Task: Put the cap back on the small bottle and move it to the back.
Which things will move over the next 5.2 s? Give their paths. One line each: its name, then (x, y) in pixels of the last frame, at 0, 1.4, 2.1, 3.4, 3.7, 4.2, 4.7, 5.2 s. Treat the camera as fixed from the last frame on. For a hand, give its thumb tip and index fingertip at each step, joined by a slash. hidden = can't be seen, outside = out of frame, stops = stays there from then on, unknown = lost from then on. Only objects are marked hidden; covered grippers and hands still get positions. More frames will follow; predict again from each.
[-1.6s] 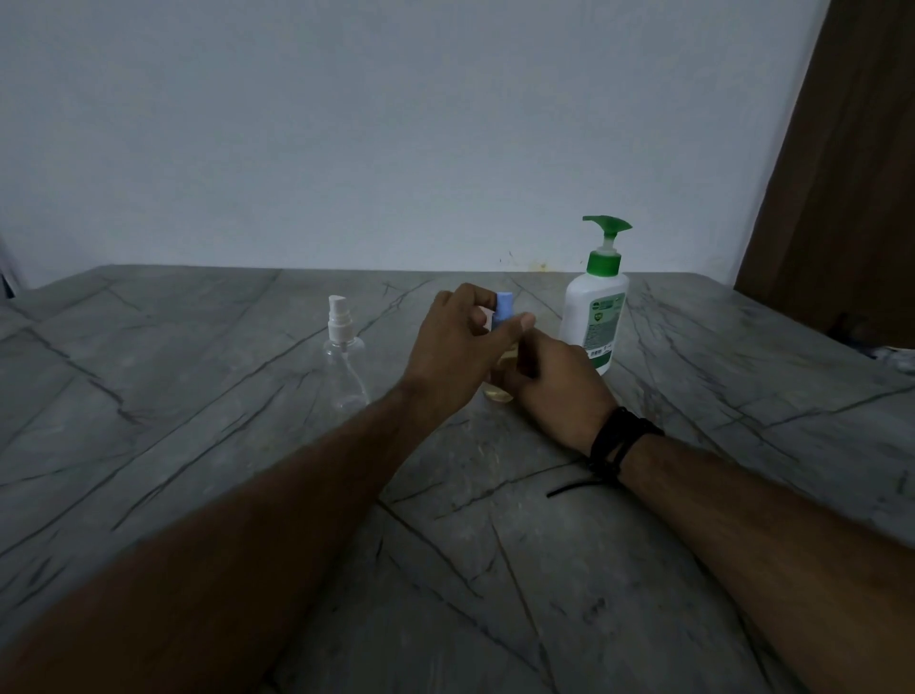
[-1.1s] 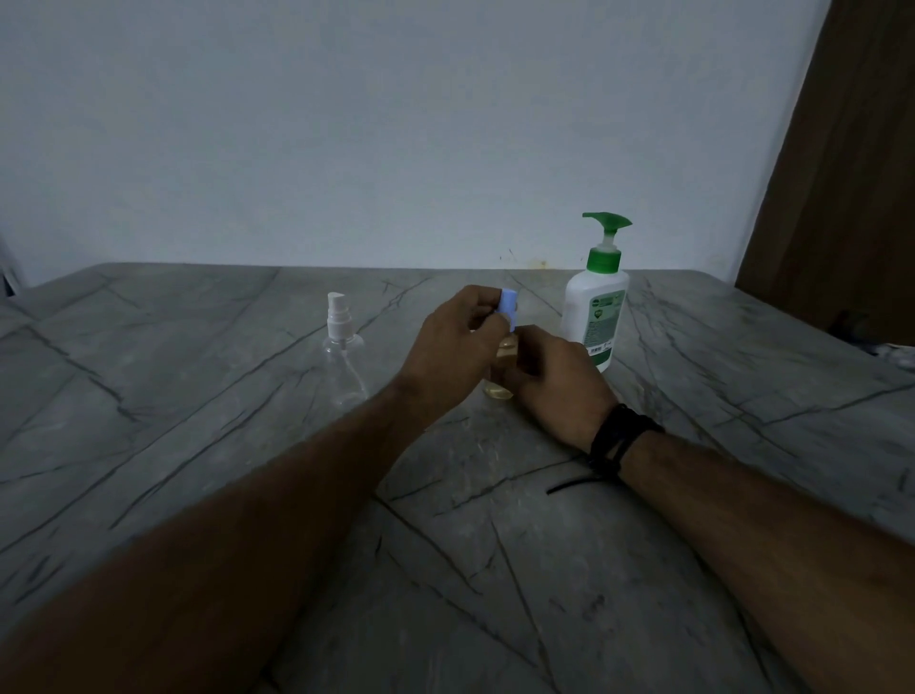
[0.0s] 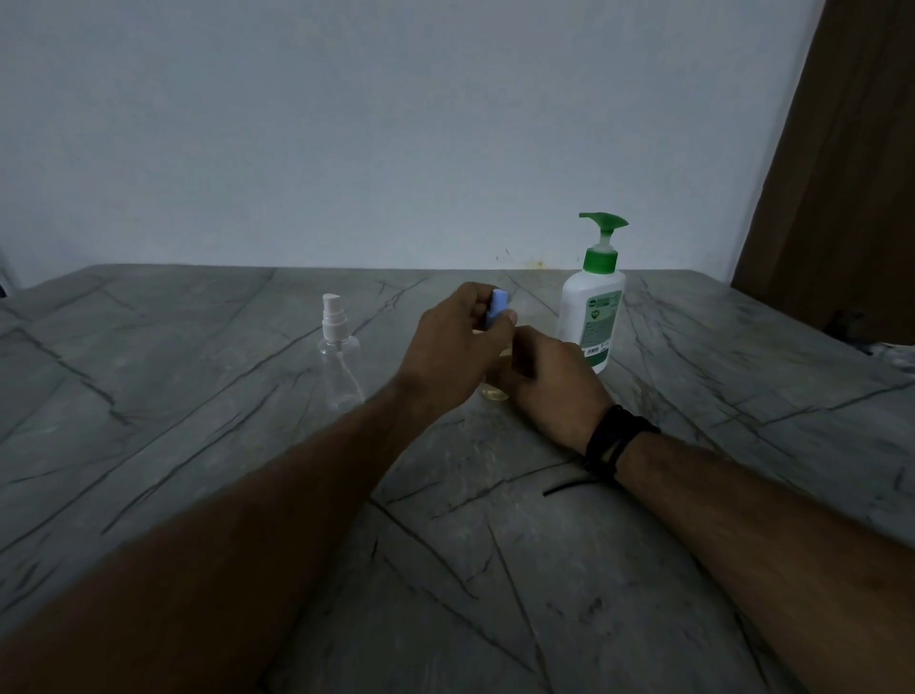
small bottle of yellow liquid: (496, 365) (499, 366) (499, 363) (486, 280) stops
blue spray cap: (497, 306) (501, 306) (502, 306) (487, 252) stops
small clear bottle: (342, 376) (342, 376) (342, 376) (342, 376) (342, 376) (342, 376) (342, 376) (335, 351)
left hand: (510, 310)/(501, 295) (503, 305)/(490, 291) (507, 315)/(493, 292) (503, 289)/(480, 275) (497, 293)/(466, 280) (500, 314)/(476, 282) (497, 355)/(485, 339) (423, 393)/(358, 357)
right hand: (479, 358)/(493, 346) (484, 357)/(494, 342) (484, 355)/(493, 345) (490, 373)/(493, 339) (488, 371)/(492, 340) (513, 365)/(498, 357) (516, 365)/(514, 372) (503, 377)/(504, 376)

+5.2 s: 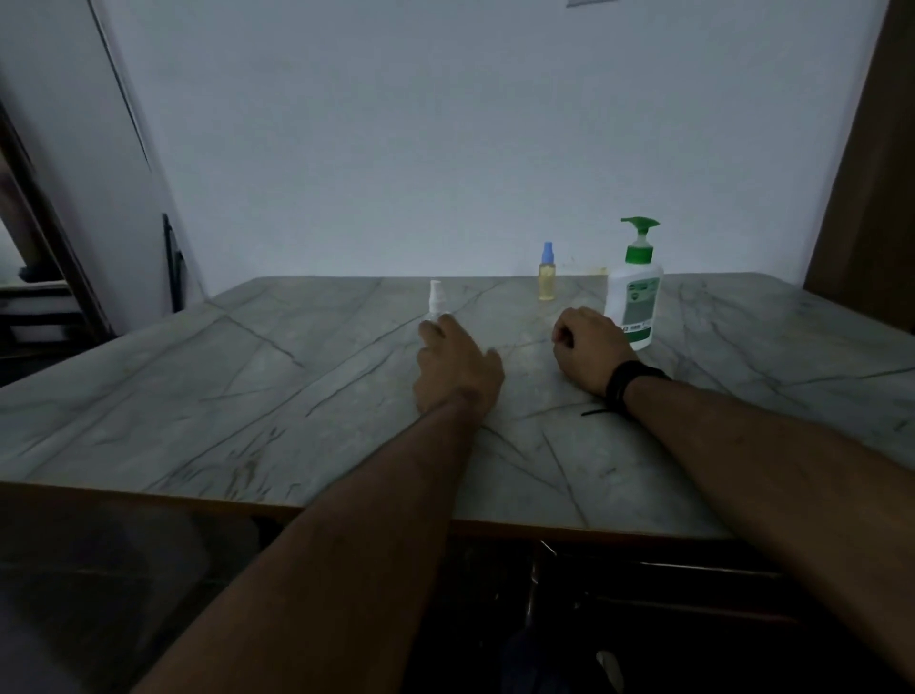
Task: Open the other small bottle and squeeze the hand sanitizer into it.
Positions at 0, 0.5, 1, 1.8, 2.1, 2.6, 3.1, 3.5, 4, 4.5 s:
small clear bottle: (436, 322) (494, 320) (530, 320) (532, 326) (537, 324) (536, 325) (534, 323) stops
white spray cap with tube: (436, 296) (495, 288) (529, 283) (528, 284) (532, 282) (532, 281) (496, 232) (501, 312) (508, 324) (508, 324)
left hand: (497, 348)/(453, 323) (510, 323)/(485, 300) (546, 316)/(520, 305) (543, 289)/(526, 276) (529, 284)/(522, 288) (526, 288)/(516, 268) (502, 236)/(490, 228) (510, 314)/(498, 308) (536, 334)/(524, 306) (531, 328)/(525, 312)
right hand: (557, 342)/(558, 343) (516, 349)/(531, 299) (519, 331)/(533, 290) (517, 332)/(530, 310) (519, 329)/(532, 300) (519, 330)/(530, 297) (519, 333)/(530, 299) (518, 333)/(535, 296) (524, 320)/(532, 295) (513, 296)/(529, 241)

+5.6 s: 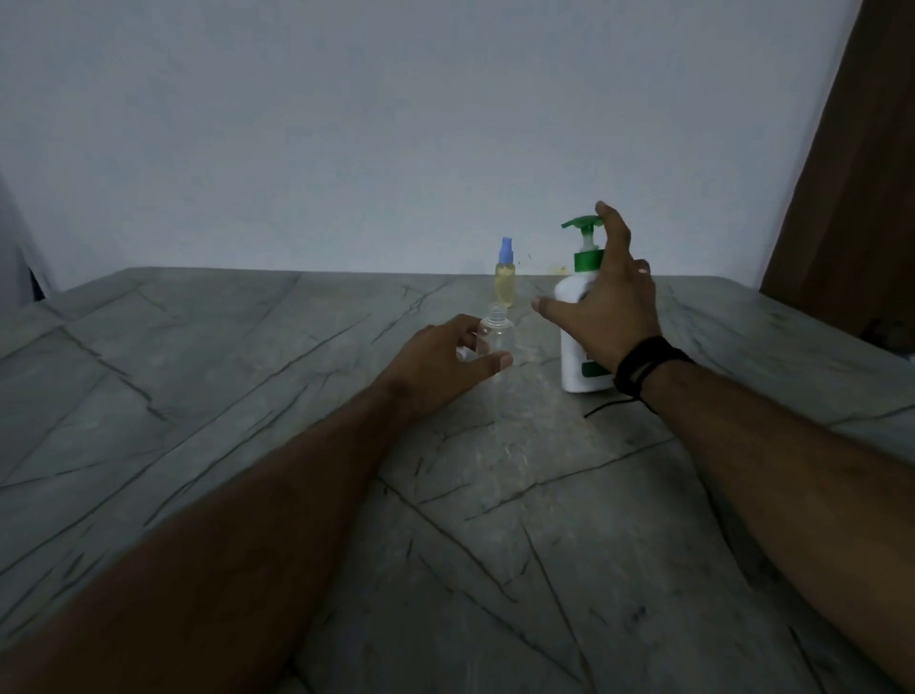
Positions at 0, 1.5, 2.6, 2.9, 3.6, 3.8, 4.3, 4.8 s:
white sanitizer bottle with green pump: (585, 326) (566, 363) stops
right hand: (538, 302)/(598, 208) (513, 364)/(509, 290) (516, 371)/(490, 282) (518, 371)/(497, 291) (517, 362)/(507, 287) stops

